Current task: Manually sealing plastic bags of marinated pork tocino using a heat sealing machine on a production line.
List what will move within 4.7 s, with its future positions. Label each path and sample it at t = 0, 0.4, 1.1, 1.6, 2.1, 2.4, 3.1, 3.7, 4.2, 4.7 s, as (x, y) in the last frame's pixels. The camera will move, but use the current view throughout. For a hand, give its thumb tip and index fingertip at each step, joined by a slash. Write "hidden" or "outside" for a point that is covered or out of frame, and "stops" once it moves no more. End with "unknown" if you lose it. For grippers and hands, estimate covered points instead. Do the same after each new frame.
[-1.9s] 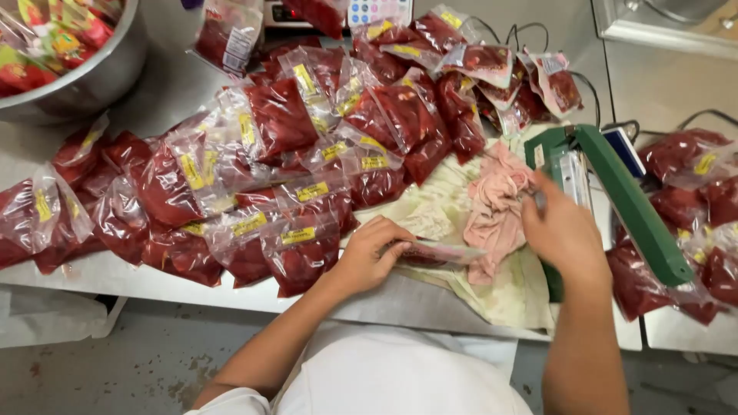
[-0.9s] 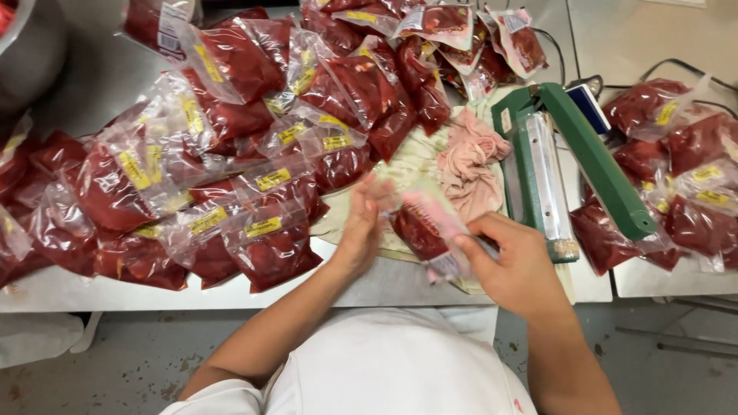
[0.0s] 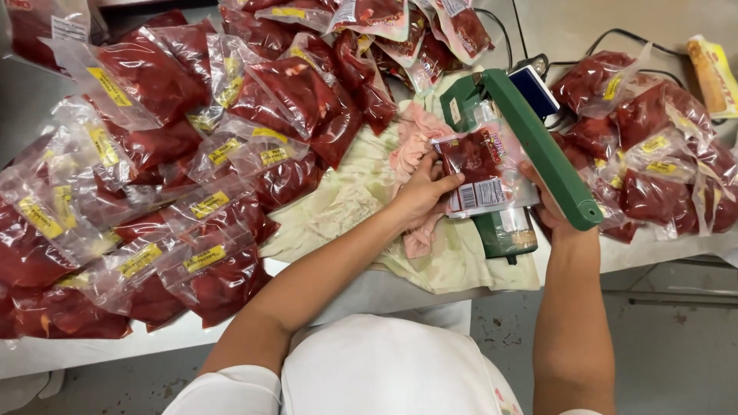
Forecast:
printed pork tocino pouch: (480, 171) (481, 170) (473, 169) (475, 167) (475, 167) (476, 168) (467, 186) (498, 257) (485, 171) (478, 167)
green heat sealer arm: (540, 148) (540, 148) (510, 147) (511, 146) (512, 146) (512, 147) (538, 144) (538, 144) (538, 144) (520, 147)
left hand: (464, 178)/(447, 153) (460, 175)/(450, 152) (464, 173)/(450, 152) (465, 169)/(454, 152) (463, 170)/(454, 153) (464, 169)/(455, 153) (453, 180)/(451, 183) (464, 256)/(468, 246) (462, 171)/(459, 163) (463, 165)/(460, 158)
right hand: (515, 161)/(531, 157) (609, 120)/(607, 114) (552, 190)/(548, 171) (554, 188)/(547, 172) (554, 188)/(548, 173) (555, 189)/(548, 172) (487, 247)/(491, 191) (532, 222)/(528, 229) (538, 124)/(536, 126) (565, 179)/(560, 154)

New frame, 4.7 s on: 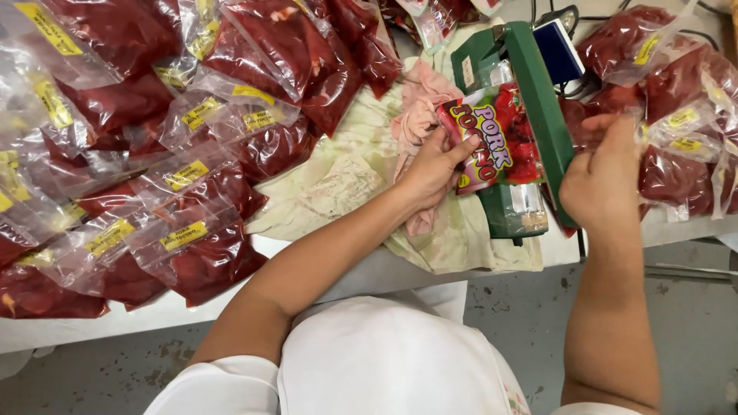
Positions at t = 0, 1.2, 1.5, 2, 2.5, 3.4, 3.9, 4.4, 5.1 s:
printed pork tocino pouch: (491, 141) (488, 137) (488, 138) (493, 140) (417, 207) (385, 212) (367, 203) (361, 187) (363, 174)
green heat sealer arm: (544, 121) (537, 124) (537, 125) (549, 120) (563, 119) stops
left hand: (476, 138)/(471, 128) (473, 132)/(470, 137) (474, 133)/(471, 135) (480, 128)/(477, 126) (391, 170)/(422, 189) (353, 198)/(366, 190) (336, 190)/(343, 190) (360, 184)/(370, 151) (340, 146)/(334, 105)
right hand: (592, 160)/(589, 131) (574, 174)/(568, 147) (575, 173)/(568, 147) (617, 141)/(616, 119) (468, 217)/(432, 197) (434, 198)/(430, 212) (417, 197)/(406, 200) (397, 187)/(400, 193) (389, 162)/(380, 167)

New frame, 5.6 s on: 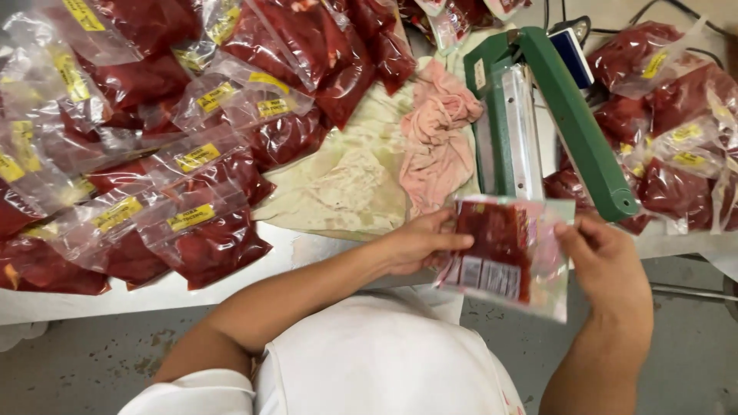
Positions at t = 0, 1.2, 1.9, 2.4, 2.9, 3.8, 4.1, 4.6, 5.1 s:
printed pork tocino pouch: (505, 251) (496, 138) (491, 131) (494, 128) (493, 128) (488, 133) (442, 164) (405, 177) (374, 171)
green heat sealer arm: (577, 122) (546, 121) (543, 115) (546, 117) (545, 118) (576, 113) (527, 96) stops
left hand: (470, 244)/(475, 225) (484, 142)/(472, 121) (483, 136)/(470, 113) (478, 127)/(473, 118) (477, 126)/(473, 117) (482, 120)/(467, 110) (425, 130)/(422, 132) (383, 132)/(376, 136) (359, 141)/(346, 114)
right hand: (562, 228)/(560, 250) (591, 161)/(584, 137) (581, 159)/(576, 138) (582, 160)/(578, 137) (582, 158)/(577, 136) (663, 95)/(675, 77) (489, 164)/(467, 153) (456, 199)/(438, 178) (411, 192)/(407, 188)

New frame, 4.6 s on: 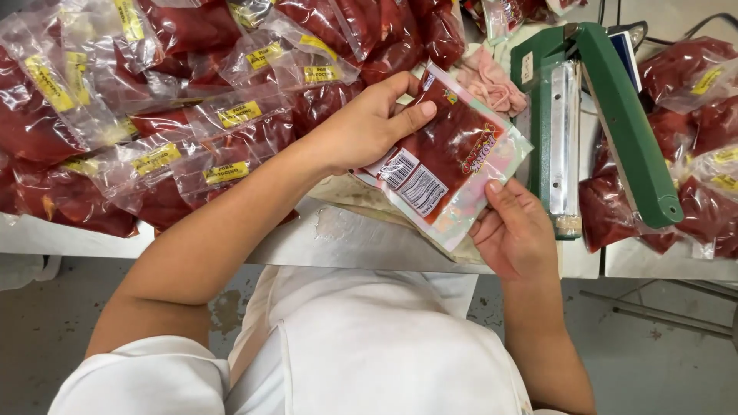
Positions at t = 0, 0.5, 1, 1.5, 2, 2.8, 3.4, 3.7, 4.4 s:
printed pork tocino pouch: (445, 157) (409, 150) (397, 166) (398, 166) (398, 165) (398, 164) (400, 168) (401, 168) (404, 159)
left hand: (434, 105)/(424, 110) (402, 115)/(391, 87) (403, 165)/(416, 127) (403, 166)/(416, 129) (402, 168)/(416, 130) (404, 168)/(417, 127) (387, 202)/(411, 172) (387, 203)/(411, 173) (394, 198)/(418, 182)
right hand: (493, 185)/(476, 163) (442, 176)/(438, 173) (425, 181)/(421, 183) (425, 182)/(422, 185) (424, 180)/(423, 185) (422, 180)/(417, 181) (435, 193)/(433, 204) (436, 192)/(434, 204) (450, 181)/(445, 188)

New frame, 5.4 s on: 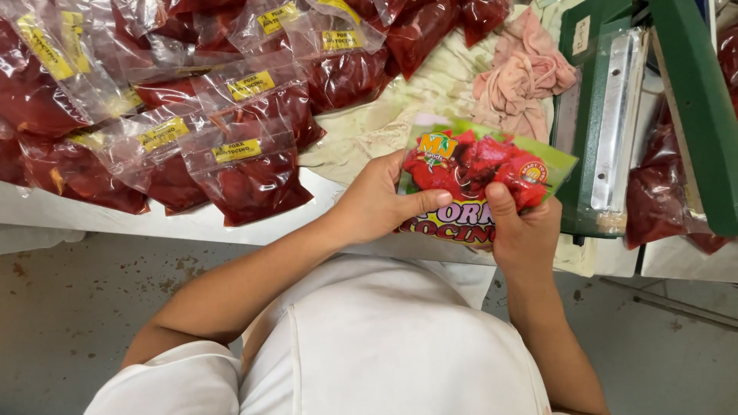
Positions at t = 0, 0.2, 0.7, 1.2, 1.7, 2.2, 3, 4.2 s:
printed pork tocino pouch: (482, 184) (483, 186) (439, 161) (425, 174) (429, 175) (430, 182) (579, 1) outside
left hand: (454, 198)/(452, 167) (456, 197)/(454, 174) (445, 111)/(465, 126) (474, 141)/(489, 158) (476, 151)/(498, 170) (469, 162)/(507, 182) (402, 171)/(416, 178) outside
right hand: (488, 183)/(486, 179) (493, 182)/(491, 188) (404, 222)/(433, 171) (393, 235)/(372, 212) (411, 229)/(385, 214) (413, 229)/(386, 218) outside (563, 170)/(550, 162)

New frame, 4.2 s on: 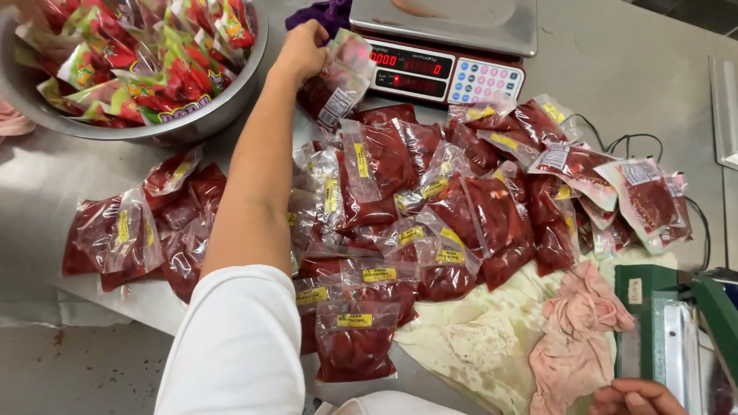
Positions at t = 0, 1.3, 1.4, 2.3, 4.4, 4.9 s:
printed pork tocino pouch: (341, 69) (430, 91) (442, 94) (521, 359) (519, 367) (490, 368)
pink cloth: (577, 334) (577, 334) (577, 334) (577, 334) outside (506, 407)
right hand: (622, 395)/(608, 382) (597, 360)/(582, 353) (591, 340)/(582, 330) (577, 376)/(568, 375) outside (488, 375)/(492, 348)

